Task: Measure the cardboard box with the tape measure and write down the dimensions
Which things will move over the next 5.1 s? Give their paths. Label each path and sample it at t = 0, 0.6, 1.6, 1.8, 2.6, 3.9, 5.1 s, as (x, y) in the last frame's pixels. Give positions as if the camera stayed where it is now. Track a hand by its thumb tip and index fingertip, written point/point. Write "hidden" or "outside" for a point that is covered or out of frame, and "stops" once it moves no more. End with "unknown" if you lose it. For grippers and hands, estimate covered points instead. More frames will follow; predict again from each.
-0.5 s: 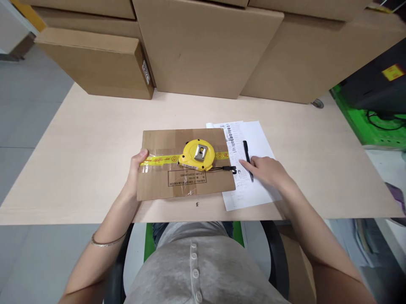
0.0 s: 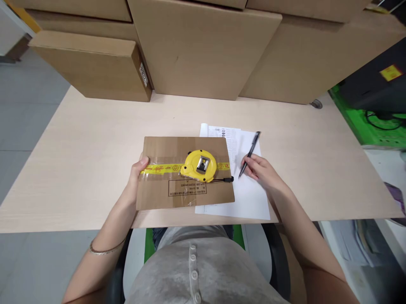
black pen: (249, 155) (261, 153) (257, 213) (252, 216) (252, 213) (255, 213) (256, 210)
left hand: (150, 154)/(161, 154) (150, 159)/(162, 161) (145, 157)/(153, 160) (145, 158)/(151, 162) (143, 159)/(156, 158) (143, 159)/(150, 163) (142, 159)/(154, 161)
right hand: (239, 158)/(242, 167) (227, 159)/(239, 163) (220, 207)/(232, 215) (219, 207)/(226, 215) (220, 207)/(230, 216) (223, 207)/(233, 215) (221, 205)/(235, 213)

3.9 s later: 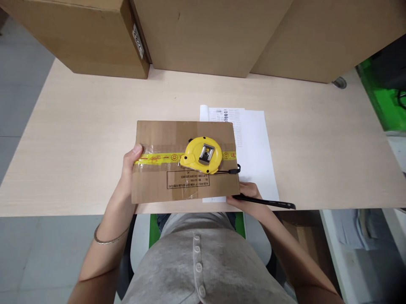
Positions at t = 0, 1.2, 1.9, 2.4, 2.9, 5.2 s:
small SF Express cardboard box: (185, 161) (186, 161) (191, 163) (187, 164) hidden (190, 149)
yellow tape measure: (202, 155) (202, 155) (202, 155) (185, 172) (153, 158) (311, 184)
black pen: (263, 202) (264, 198) (244, 161) stops
left hand: (140, 143)/(149, 148) (140, 143)/(153, 145) (150, 146)/(153, 129) (119, 140)/(156, 138) unknown
right hand: (227, 194)/(238, 202) (225, 193)/(240, 201) (243, 149)/(255, 155) (173, 185)/(176, 157) (153, 168)/(131, 150) (290, 176)/(274, 170)

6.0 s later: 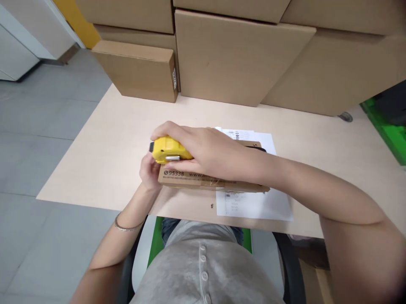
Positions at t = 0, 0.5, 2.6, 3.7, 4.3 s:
yellow tape measure: (171, 150) (301, 163) (245, 114) (265, 129) (248, 109)
left hand: (152, 147)/(163, 146) (164, 154)/(172, 145) (162, 196)/(181, 149) (199, 127)/(200, 125) (176, 216)/(184, 142)
right hand: (170, 163)/(154, 146) (282, 172)/(280, 151) (231, 117)/(235, 114) (252, 142)/(256, 129) (231, 116)/(242, 106)

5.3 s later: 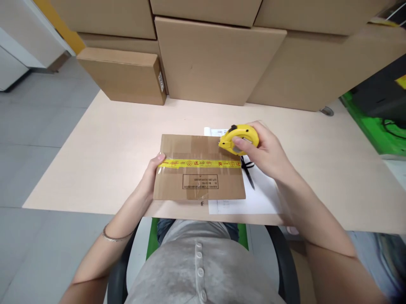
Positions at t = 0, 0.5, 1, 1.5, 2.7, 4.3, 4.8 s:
yellow tape measure: (240, 139) (195, 162) stops
black pen: (248, 174) (247, 170) (245, 166) (270, 220) (262, 212) (265, 214) (265, 213)
right hand: (231, 139)/(234, 136) (185, 155)/(191, 152) (248, 170)/(258, 179) (235, 208)/(245, 211) (226, 206)/(236, 217) (228, 208)/(239, 218) (230, 207)/(239, 217)

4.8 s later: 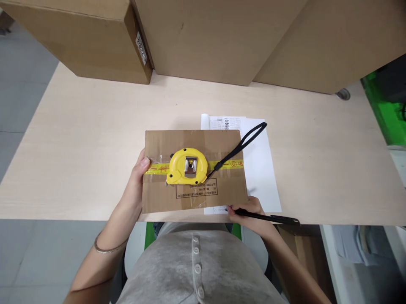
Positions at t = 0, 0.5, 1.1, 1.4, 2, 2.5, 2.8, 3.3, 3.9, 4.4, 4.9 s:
yellow tape measure: (188, 167) (188, 167) (188, 167) (188, 167) (156, 160) (266, 163) (266, 163) (148, 160) (275, 147) (317, 184) (131, 178)
black pen: (265, 217) (254, 182) (257, 170) (245, 179) stops
left hand: (152, 153)/(162, 148) (151, 156)/(156, 145) (150, 150)/(162, 145) (152, 153)/(150, 125) (133, 148)/(160, 137) (149, 162)/(161, 146) (149, 159)/(160, 147) (120, 143)/(158, 132) (124, 130)/(157, 120) (125, 177)/(137, 153) unknown
right hand: (227, 208)/(236, 218) (240, 191)/(252, 205) (258, 173)/(266, 185) (225, 160)/(229, 143) (154, 171)/(137, 153) (262, 172)/(262, 153) (258, 171)/(260, 150) (151, 171)/(145, 153) (267, 142)/(271, 148) (296, 186)/(300, 160) (127, 196)/(97, 180)

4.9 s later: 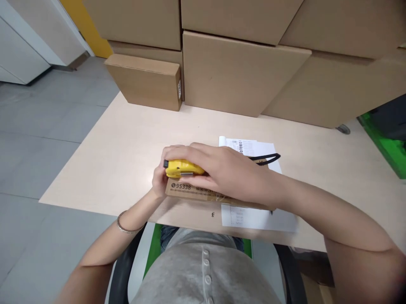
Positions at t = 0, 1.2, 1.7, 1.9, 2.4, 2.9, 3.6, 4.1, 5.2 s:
yellow tape measure: (184, 168) (214, 170) (325, 183) (315, 197) (254, 129) (219, 133) (271, 145) (242, 140) (279, 150)
right hand: (183, 179)/(165, 166) (213, 182)/(209, 167) (300, 182)/(309, 175) (297, 193)/(305, 187) (248, 124)/(252, 127) (210, 143)/(204, 121) (261, 157)/(259, 134) (241, 153)/(241, 134) (271, 143)/(278, 149)

